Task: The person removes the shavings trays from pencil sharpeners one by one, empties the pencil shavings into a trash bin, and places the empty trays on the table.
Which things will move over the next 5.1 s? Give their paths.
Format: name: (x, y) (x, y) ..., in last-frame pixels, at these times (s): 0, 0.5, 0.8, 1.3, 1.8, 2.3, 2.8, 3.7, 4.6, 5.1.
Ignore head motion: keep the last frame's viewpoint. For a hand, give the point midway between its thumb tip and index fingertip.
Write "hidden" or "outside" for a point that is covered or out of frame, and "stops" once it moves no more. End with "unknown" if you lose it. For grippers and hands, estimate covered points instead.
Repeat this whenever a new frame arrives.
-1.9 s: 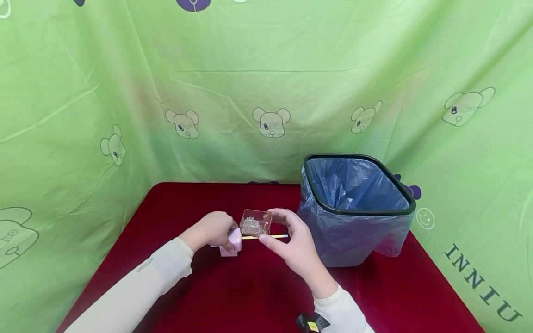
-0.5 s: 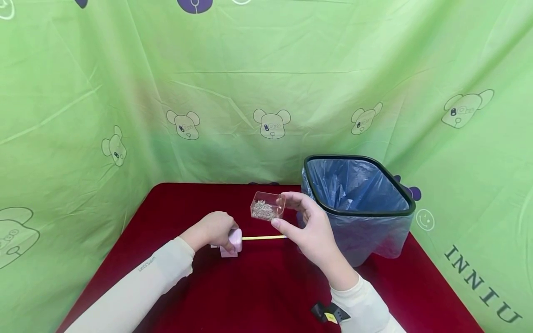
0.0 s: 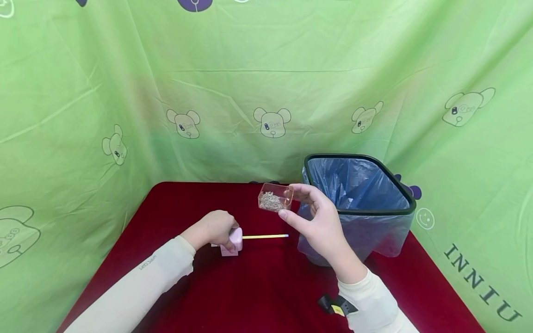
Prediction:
clear plastic shavings tray: (275, 198) (283, 191) (287, 187) (294, 181) (300, 176) (311, 173) (319, 171) (330, 165) (339, 161) (341, 160)
right hand: (291, 202) (299, 194) (304, 191) (311, 185) (317, 178) (327, 176) (336, 175) (346, 165) (353, 159) (354, 159)

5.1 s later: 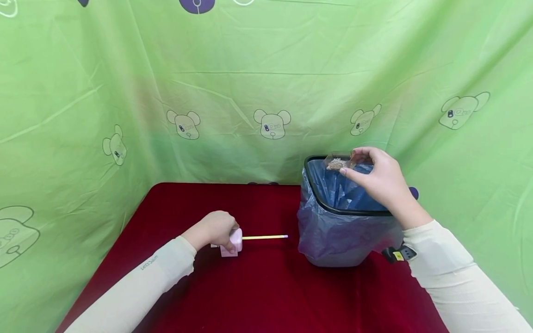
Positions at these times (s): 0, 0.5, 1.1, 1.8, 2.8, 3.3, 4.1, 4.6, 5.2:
clear plastic shavings tray: (341, 161) (341, 159) (342, 161) (343, 163) (344, 167) (345, 169) (346, 170) (348, 172) (350, 172)
right hand: (353, 160) (353, 158) (355, 160) (355, 163) (354, 167) (354, 170) (354, 171) (356, 172) (357, 174)

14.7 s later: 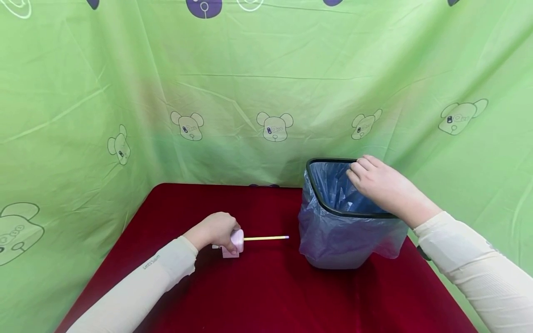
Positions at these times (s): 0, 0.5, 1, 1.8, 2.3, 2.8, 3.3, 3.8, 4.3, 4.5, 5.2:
clear plastic shavings tray: hidden hidden (356, 179) (356, 177) (356, 177) (355, 177) (354, 176) (353, 176) (350, 175) (349, 175) (344, 173)

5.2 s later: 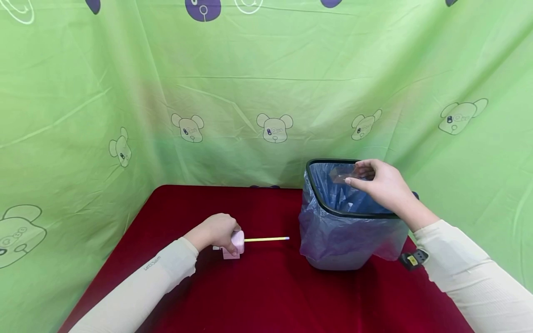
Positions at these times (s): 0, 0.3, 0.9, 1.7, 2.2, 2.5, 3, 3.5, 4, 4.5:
clear plastic shavings tray: (344, 174) (340, 172) (328, 170) (314, 171) (306, 173) (300, 175) (295, 178) (291, 182) (285, 191) (278, 200)
right hand: (357, 173) (355, 171) (343, 171) (328, 172) (321, 173) (315, 175) (311, 178) (308, 183) (303, 193) (294, 202)

